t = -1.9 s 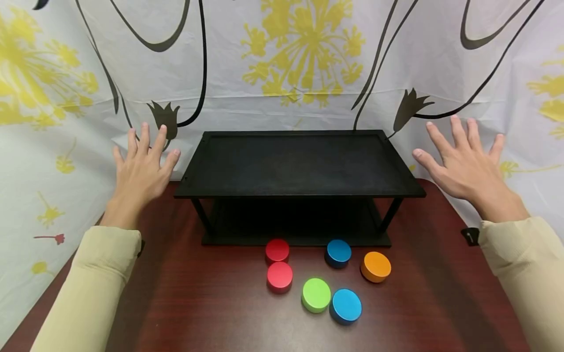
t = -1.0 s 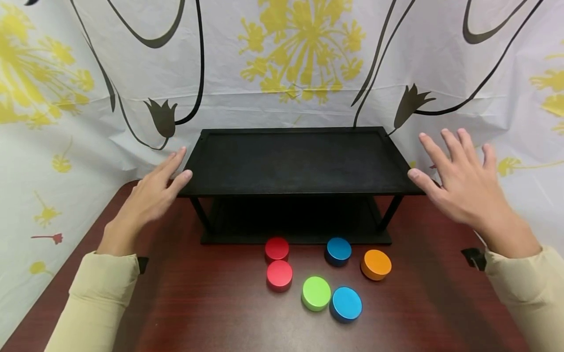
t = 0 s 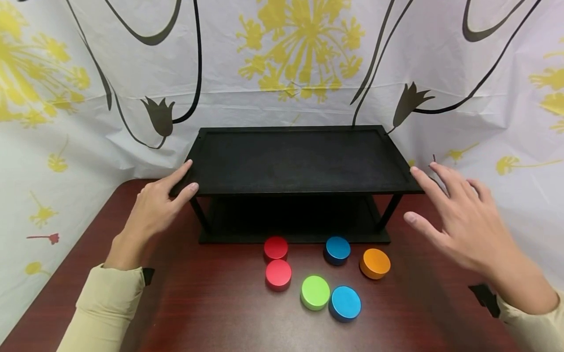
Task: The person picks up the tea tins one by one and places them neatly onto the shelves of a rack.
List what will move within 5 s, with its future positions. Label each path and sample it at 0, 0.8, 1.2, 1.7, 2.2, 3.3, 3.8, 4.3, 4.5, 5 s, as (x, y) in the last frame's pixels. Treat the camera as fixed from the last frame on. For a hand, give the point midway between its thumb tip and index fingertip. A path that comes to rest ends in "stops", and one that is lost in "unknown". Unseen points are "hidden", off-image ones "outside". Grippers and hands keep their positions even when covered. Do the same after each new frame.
right hand: (414, 193) (404, 223) (396, 234) (387, 242) (381, 248) (374, 261) stops

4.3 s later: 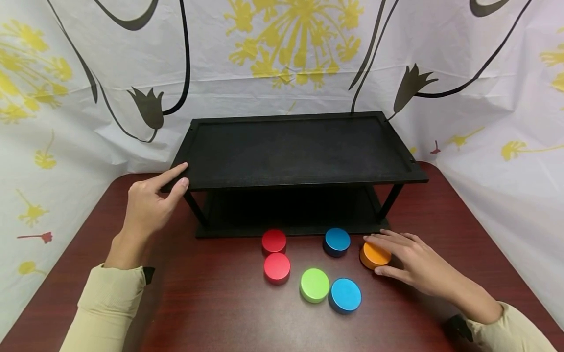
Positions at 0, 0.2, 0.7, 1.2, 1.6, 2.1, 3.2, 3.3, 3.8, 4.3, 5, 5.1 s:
orange round tea tin: (375, 255) (376, 255) (375, 253) (375, 250) (377, 245) (379, 244) (389, 223) (390, 219) (394, 200) (396, 183) (392, 169) (392, 167)
right hand: (375, 256) (375, 256) (376, 255) (376, 252) (378, 249) (381, 249) (391, 228) (393, 224) (395, 205) (399, 188) (395, 171) (395, 169)

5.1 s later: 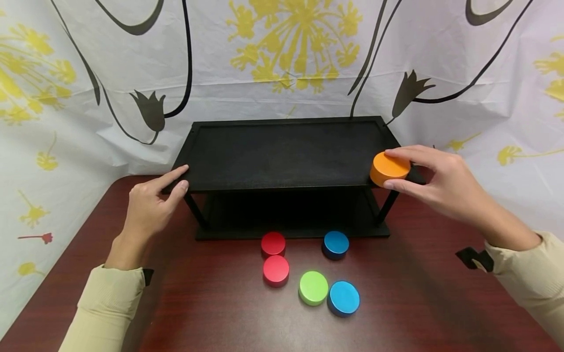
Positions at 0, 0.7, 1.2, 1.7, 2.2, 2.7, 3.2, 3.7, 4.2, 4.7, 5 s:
orange round tea tin: (389, 170) (389, 163) (391, 159) stops
right hand: (393, 173) (391, 164) (393, 160) (393, 159) (396, 159) (397, 158) (396, 157) (390, 174) (380, 203) (361, 236) (352, 250)

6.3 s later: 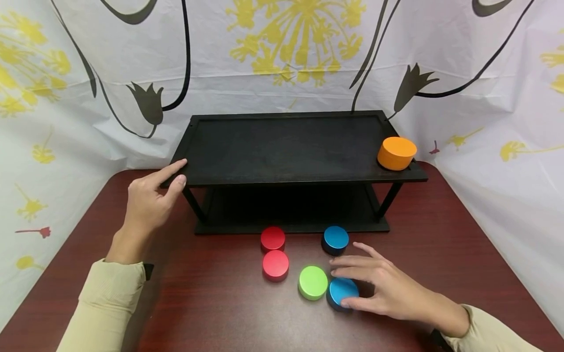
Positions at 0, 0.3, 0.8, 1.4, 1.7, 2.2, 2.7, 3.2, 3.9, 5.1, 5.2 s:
blue round tea tin: (343, 294) (343, 294) (343, 294) (343, 294) (343, 294) (342, 292) (344, 284) (347, 270) (350, 250) (362, 182) (363, 178)
right hand: (342, 291) (343, 294) (344, 299) (344, 298) (344, 297) (343, 295) (344, 289) (347, 276) (350, 257) (366, 185) (367, 180)

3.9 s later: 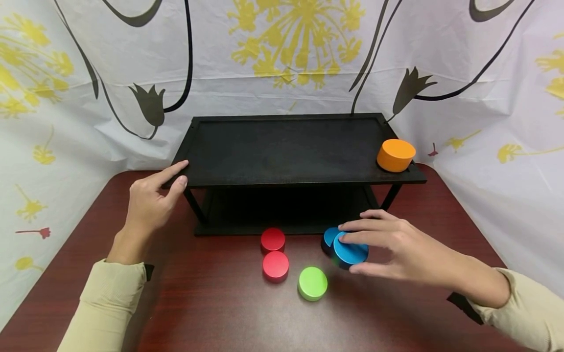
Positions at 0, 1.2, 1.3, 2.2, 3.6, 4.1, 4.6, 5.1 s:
blue round tea tin: (350, 250) (362, 182) (362, 178) (360, 160) (355, 156) stops
right hand: (350, 257) (366, 185) (367, 180) (362, 160) (356, 155) (356, 154) (364, 152) (372, 172)

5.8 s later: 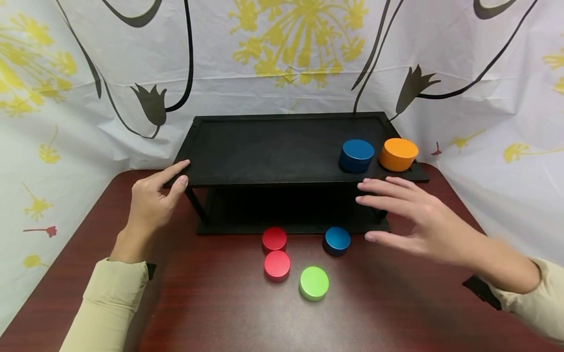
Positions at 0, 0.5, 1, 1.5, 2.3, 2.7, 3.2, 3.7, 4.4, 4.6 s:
right hand: (369, 222) (353, 242) (346, 244) (340, 247) (337, 248) (335, 245) (335, 245) (334, 246) (336, 240) (336, 238)

